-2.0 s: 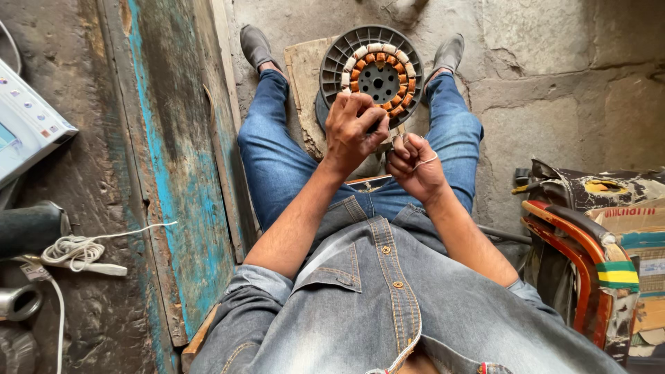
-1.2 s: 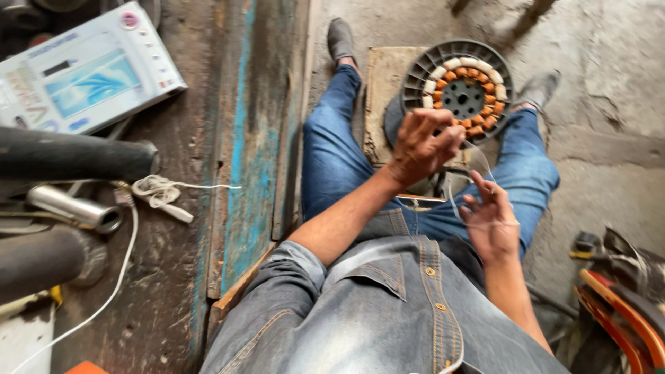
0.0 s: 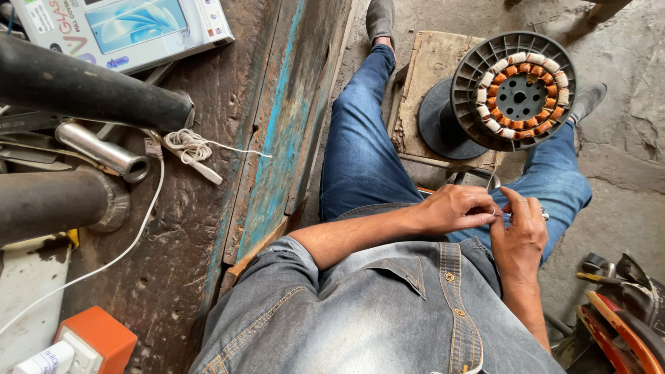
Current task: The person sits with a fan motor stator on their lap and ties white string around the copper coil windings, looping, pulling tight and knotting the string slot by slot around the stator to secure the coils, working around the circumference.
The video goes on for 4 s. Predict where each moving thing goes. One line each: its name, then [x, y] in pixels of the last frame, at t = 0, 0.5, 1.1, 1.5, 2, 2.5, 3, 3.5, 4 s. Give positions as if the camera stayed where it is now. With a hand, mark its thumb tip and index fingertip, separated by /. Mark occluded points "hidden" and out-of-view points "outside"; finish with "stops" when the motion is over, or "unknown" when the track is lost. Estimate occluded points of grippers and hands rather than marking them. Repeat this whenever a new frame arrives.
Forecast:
white tying string: [499, 208] [494, 201] [497, 187] [481, 194] [491, 195] [474, 204] [502, 196] [509, 148] [506, 164]
left hand: [492, 222]/[493, 213] [473, 195]/[462, 196] [478, 207]/[482, 198] [482, 207]/[483, 192] [486, 171]/[491, 163] [479, 169]/[477, 179] [491, 171]/[512, 156] [484, 158]/[515, 145] [494, 156]/[494, 149]
right hand: [499, 210]/[504, 188] [524, 202]/[525, 198] [507, 191]/[512, 184] [518, 183]/[527, 183] [504, 171]/[512, 167] [490, 184]/[498, 181] [527, 172]/[537, 172] [519, 132]/[525, 128] [520, 126]/[521, 127]

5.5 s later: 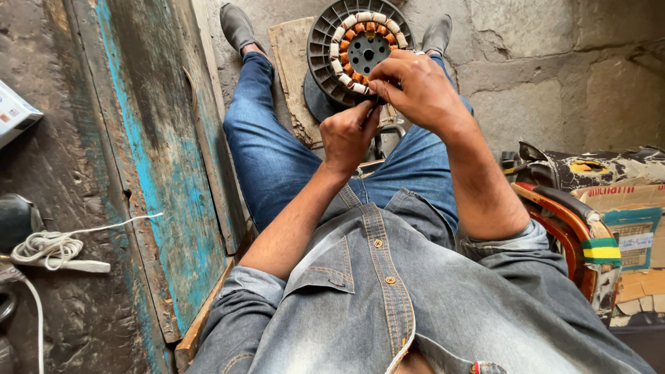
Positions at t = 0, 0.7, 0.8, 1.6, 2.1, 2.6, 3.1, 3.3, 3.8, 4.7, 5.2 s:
white tying string: [377, 101] [397, 99] [397, 98] [377, 96] [388, 104] [390, 107] [388, 90] [377, 94] [378, 99] [405, 96] [408, 97]
left hand: [380, 105]/[375, 102] [367, 107]/[369, 111] [367, 108]/[369, 111] [366, 107]/[365, 112] [365, 109]/[365, 113] [366, 112]/[365, 116] [366, 112]/[365, 116] [364, 112]/[365, 116] [365, 112]/[366, 113] [374, 111]/[380, 93] [372, 111]/[377, 101]
right hand: [372, 86]/[375, 77] [389, 73]/[386, 69] [389, 71]/[385, 65] [388, 83]/[385, 83] [380, 85]/[378, 75] [385, 77]/[376, 71] [387, 77]/[380, 68] [376, 89]/[378, 62] [361, 117]/[375, 104] [390, 112]/[380, 106] [412, 94]/[406, 89]

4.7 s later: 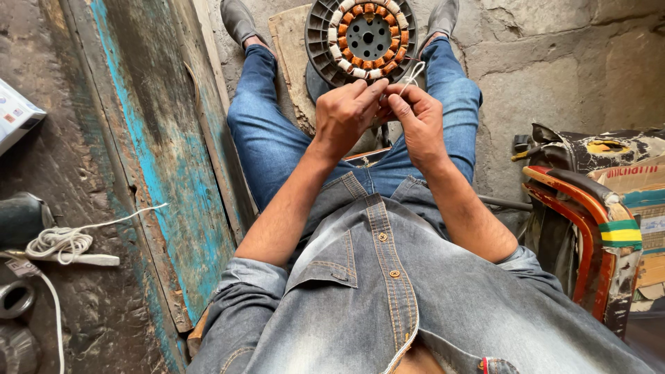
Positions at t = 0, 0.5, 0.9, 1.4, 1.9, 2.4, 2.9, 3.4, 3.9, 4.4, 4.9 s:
white tying string: [409, 80] [411, 81] [381, 96] [396, 100] [396, 110] [418, 138] [407, 148] [429, 150] [446, 123] [457, 125] [451, 132]
left hand: [378, 97]/[383, 78] [376, 97]/[380, 87] [378, 124]/[381, 114] [392, 183]/[400, 178] [399, 201]/[400, 202] [381, 150]/[381, 148] [380, 111]/[372, 90] [381, 81]/[384, 74] [381, 76]/[385, 64] [388, 79]/[387, 71] [384, 86]/[390, 69]
right hand: [394, 97]/[384, 92] [415, 77]/[409, 72] [366, 153]/[365, 126] [413, 126]/[414, 116] [391, 137]/[399, 114] [452, 218]/[428, 206] [426, 212]/[427, 218] [452, 204]/[450, 212] [489, 192]/[484, 201] [523, 186]/[509, 197] [504, 187]/[495, 200]

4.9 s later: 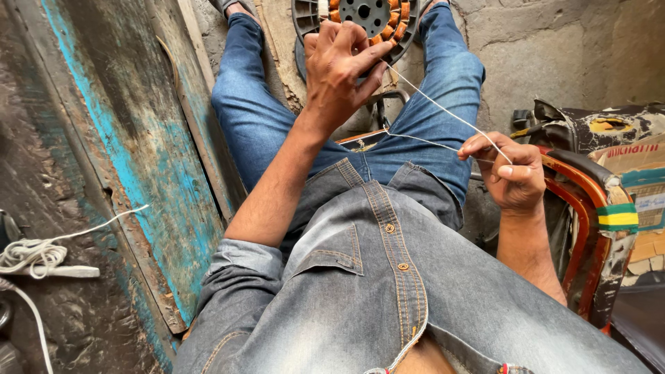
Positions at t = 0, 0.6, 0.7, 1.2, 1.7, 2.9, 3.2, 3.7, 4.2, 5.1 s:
white tying string: [452, 114] [469, 103] [442, 111] [384, 136] [391, 136] [389, 134] [389, 130] stops
left hand: [381, 64]/[387, 45] [379, 59]/[379, 52] [378, 61]/[378, 52] [380, 50]/[375, 43] [377, 69]/[385, 47] [374, 60]/[376, 47] [376, 65]/[377, 53] [373, 71]/[372, 61] [366, 74]/[360, 66] [372, 63]/[366, 49]
right hand: [504, 172]/[494, 184] [561, 150]/[539, 166] [545, 162]/[522, 180] [434, 182]/[436, 198] [440, 164]/[448, 181] [427, 131]/[434, 150] [422, 125]/[429, 143] [415, 114]/[423, 132] [412, 115]/[418, 133] [421, 120]/[427, 138]

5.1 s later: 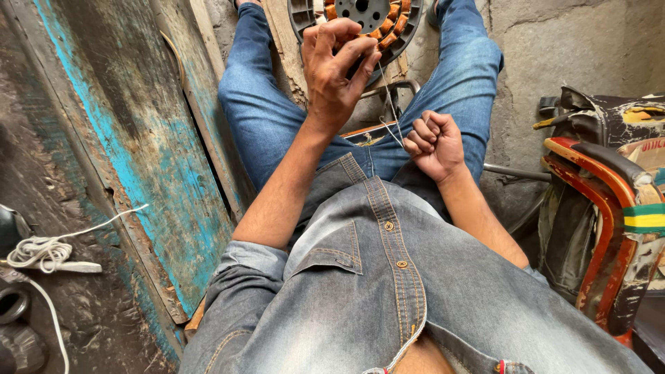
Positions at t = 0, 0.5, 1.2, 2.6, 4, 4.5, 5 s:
white tying string: [395, 119] [455, 107] [483, 74] [417, 78] [415, 40] [417, 30] [414, 34]
left hand: [377, 54]/[370, 39] [445, 148]/[453, 101] [354, 72]/[355, 85] [378, 54]/outside [368, 48]/[363, 21] [369, 42]/[362, 16] [370, 42]/[364, 15]
right hand: [433, 111]/[439, 131] [480, 127]/[472, 142] [654, 61]/[635, 70] [429, 85]/[431, 77] [396, 17]/[393, 6] [401, 7]/outside [397, 18]/[392, 4]

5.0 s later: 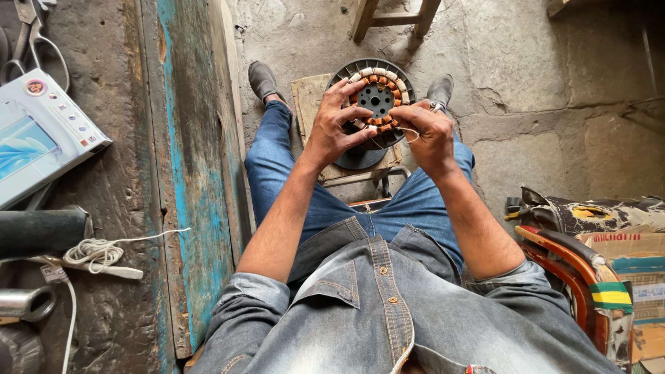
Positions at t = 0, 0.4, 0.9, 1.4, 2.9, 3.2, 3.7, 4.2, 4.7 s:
white tying string: [408, 132] [397, 113] [380, 138] [385, 126] [419, 154] [423, 166] [421, 164] [390, 156] [385, 164]
left hand: [374, 135]/[371, 117] [374, 135]/[370, 117] [380, 138]/[375, 109] [384, 131]/[368, 117] [404, 131]/[422, 94] [397, 117]/[405, 107] [372, 121]/[373, 115] [372, 135]/[378, 121] [378, 135]/[376, 129]
right hand: [396, 121]/[393, 111] [385, 116]/[385, 104] [384, 135]/[398, 116] [383, 140]/[391, 136] [474, 201]/[474, 200] [480, 243]/[485, 237] [471, 177]/[472, 176] [392, 164]/[388, 158] [380, 181]/[384, 182]

